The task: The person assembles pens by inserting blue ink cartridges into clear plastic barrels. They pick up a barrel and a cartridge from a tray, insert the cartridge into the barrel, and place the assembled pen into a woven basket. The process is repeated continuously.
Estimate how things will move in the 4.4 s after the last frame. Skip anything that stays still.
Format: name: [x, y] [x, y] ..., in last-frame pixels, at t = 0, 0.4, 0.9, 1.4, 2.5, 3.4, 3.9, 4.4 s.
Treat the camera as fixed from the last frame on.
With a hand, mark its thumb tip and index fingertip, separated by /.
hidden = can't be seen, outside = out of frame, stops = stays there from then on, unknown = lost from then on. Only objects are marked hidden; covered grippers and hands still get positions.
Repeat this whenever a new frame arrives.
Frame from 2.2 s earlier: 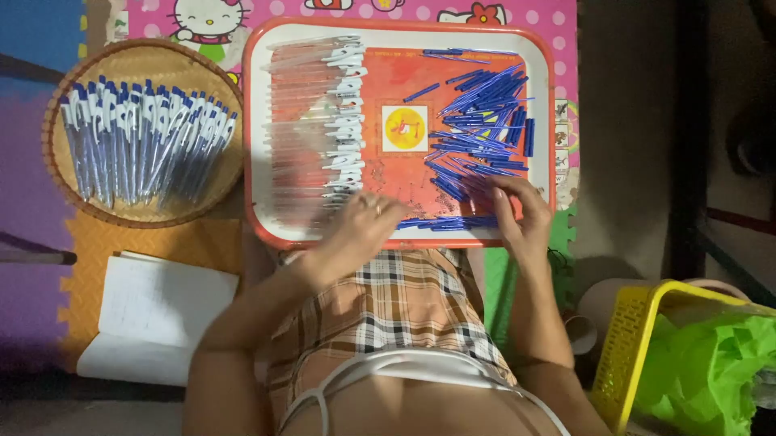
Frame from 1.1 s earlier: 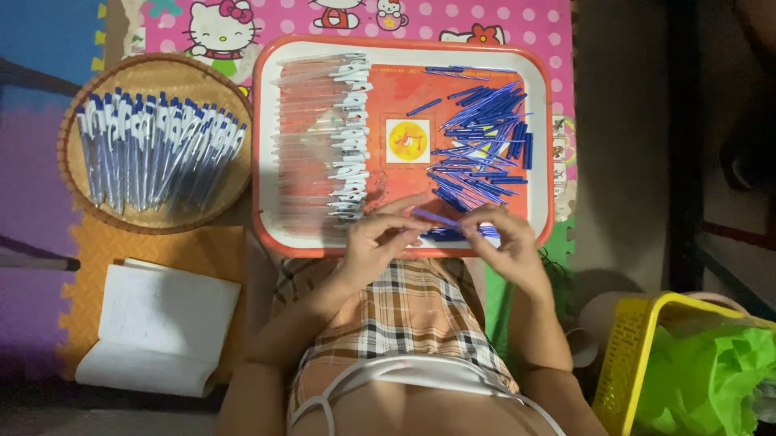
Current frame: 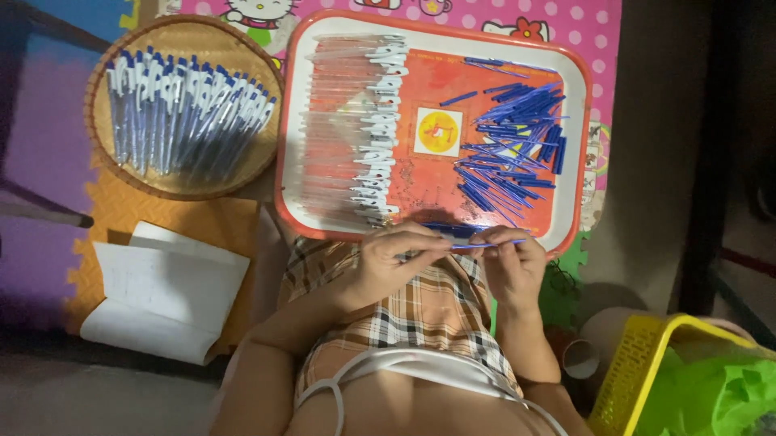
thin blue ink cartridge: [483, 245] [487, 230] [479, 223] [483, 211] hidden hidden hidden hidden
clear pen barrel with white clip: hidden hidden hidden [378, 173] [403, 228] [397, 205] [428, 219] [443, 239]
blue pen plunger: hidden hidden hidden hidden hidden [474, 196] [482, 235] [518, 215]
left hand: [446, 247]/[452, 240] [398, 209]/[412, 200] [353, 140]/[364, 142] [372, 179]/[395, 168] [390, 242]/[398, 221] [395, 219]/[400, 195] [447, 235]/[441, 207] [445, 244]/[459, 226]
right hand: [507, 244]/[491, 242] [517, 227]/[505, 222] [517, 222]/[504, 217] [515, 222]/[505, 210] [414, 237]/[411, 207] [479, 212]/[474, 199] [477, 242]/[480, 230] [530, 216]/[525, 208]

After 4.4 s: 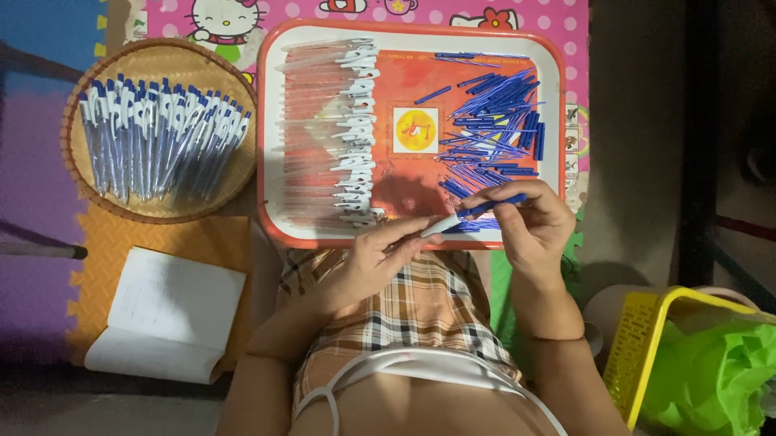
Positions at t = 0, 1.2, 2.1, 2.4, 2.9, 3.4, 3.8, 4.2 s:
clear pen barrel with white clip: [422, 235] [440, 230] [442, 247] [439, 236] [424, 226] [432, 235] [430, 230] hidden
blue pen plunger: [491, 205] [471, 197] hidden hidden hidden hidden hidden hidden
left hand: [425, 240]/[437, 221] [431, 246]/[447, 229] [438, 269]/[456, 241] [435, 260]/[436, 224] [413, 241]/[416, 222] [419, 249]/[426, 229] [414, 245]/[422, 223] [213, 174]/[215, 162]
right hand: [502, 205]/[497, 196] [478, 196]/[460, 176] [472, 229]/[449, 209] [417, 247]/[422, 198] [410, 237]/[402, 219] [455, 231]/[421, 224] [419, 232]/[419, 210] [488, 196]/[503, 160]

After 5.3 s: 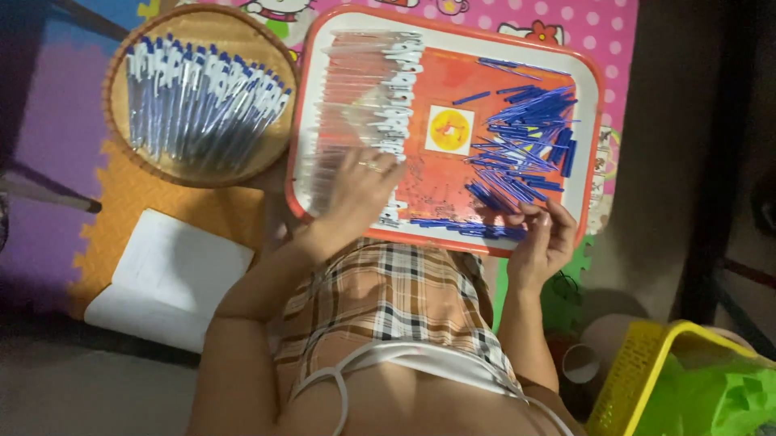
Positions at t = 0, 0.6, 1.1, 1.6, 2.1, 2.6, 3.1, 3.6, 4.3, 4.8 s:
thin blue ink cartridge: hidden hidden hidden hidden [546, 226] [562, 226] [571, 224] [564, 228] [535, 246] [517, 245]
left hand: [396, 169]/[405, 165] [415, 187]/[417, 190] [445, 201]/[450, 203] [453, 199]/[457, 196] [441, 214]/[449, 196] [445, 210]/[449, 207] [449, 206]/[454, 198] [442, 191]/[441, 190] [463, 231]/[469, 227] [467, 236]/[470, 234]
right hand: [545, 216]/[549, 203] [544, 220]/[546, 208] [530, 166]/[525, 159] [538, 170]/[541, 163] [527, 225]/[542, 193] [541, 220]/[542, 202] [571, 224]/[559, 218] [568, 229]/[557, 223] [536, 247]/[541, 243] [505, 244]/[511, 242]

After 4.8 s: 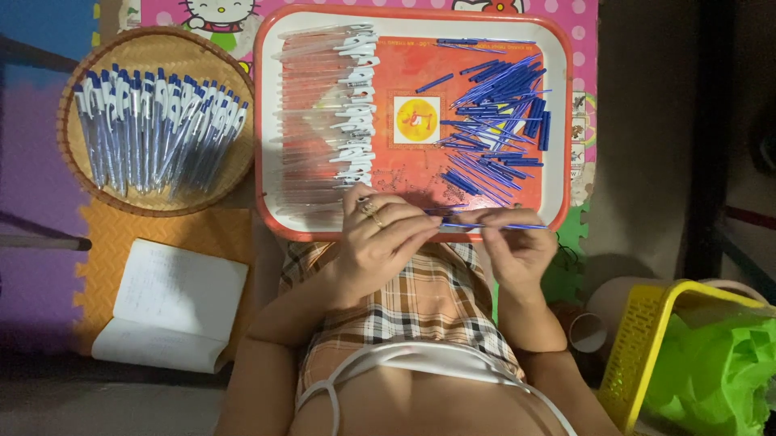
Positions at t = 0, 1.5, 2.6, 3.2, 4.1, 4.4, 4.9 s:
thin blue ink cartridge: [490, 225] [472, 212] hidden hidden hidden hidden hidden
clear pen barrel with white clip: hidden [370, 213] [353, 235] [365, 229] [430, 241] stops
blue pen plunger: hidden hidden [459, 181] [465, 185] [468, 212] [503, 209] [484, 217]
left hand: [437, 223]/[439, 221] [376, 215]/[387, 204] [366, 235]/[357, 230] [364, 232]/[365, 218] [431, 252]/[432, 236] stops
right hand: [479, 225]/[486, 222] [463, 214]/[466, 211] [472, 196]/[469, 186] [470, 202]/[474, 182] [466, 219]/[459, 211] [504, 211]/[500, 206] [474, 219]/[469, 216]

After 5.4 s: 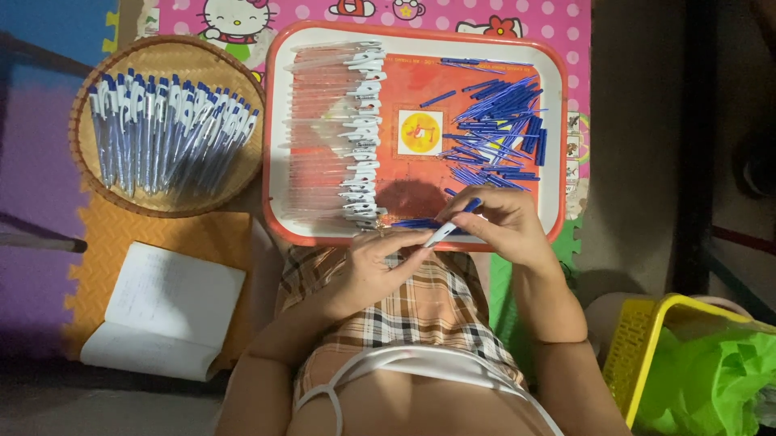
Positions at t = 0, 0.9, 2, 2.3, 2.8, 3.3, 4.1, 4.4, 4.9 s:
clear pen barrel with white clip: [432, 241] [442, 228] [430, 234] [429, 236] [427, 232] hidden hidden hidden hidden
left hand: [428, 251]/[435, 235] [425, 258]/[436, 230] [418, 241]/[420, 232] [417, 243]/[419, 234] [412, 247]/[416, 229] [195, 158]/[175, 154] [239, 135]/[226, 127] [409, 187]/[397, 181] [415, 187]/[408, 192]
right hand: [451, 220]/[450, 221] [472, 204]/[464, 192] [470, 219]/[431, 222] [468, 226]/[435, 228] [416, 239]/[420, 218] [535, 211]/[557, 177] [546, 212]/[572, 176] [543, 213]/[561, 177] [516, 184]/[516, 161]

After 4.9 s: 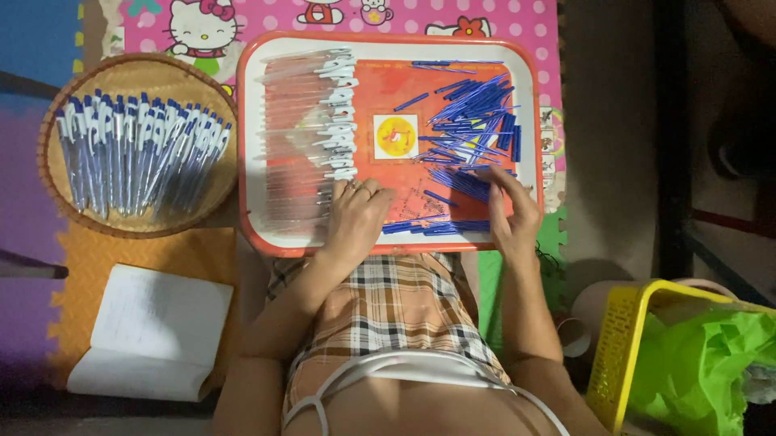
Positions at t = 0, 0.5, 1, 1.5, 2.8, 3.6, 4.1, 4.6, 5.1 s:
thin blue ink cartridge: hidden hidden [437, 205] [464, 215] [454, 226] [446, 211] [424, 238] hidden hidden
clear pen barrel with white clip: hidden hidden hidden hidden hidden [345, 203] [364, 256] [364, 246] [354, 242]
left hand: [395, 195]/[388, 201] [400, 199]/[395, 201] [400, 206]/[404, 199] [403, 223]/[406, 214] [304, 151]/[309, 155] [329, 209]/[356, 196] [360, 265]/[375, 249] [363, 260]/[362, 247] [363, 254]/[361, 241]
right hand: [493, 187]/[491, 164] [491, 146]/[486, 145] [454, 210]/[453, 206] [491, 207]/[472, 211] [484, 213]/[466, 214] [477, 213]/[453, 206] [421, 242]/[417, 228] [376, 250]/[363, 215] [448, 209]/[451, 203]

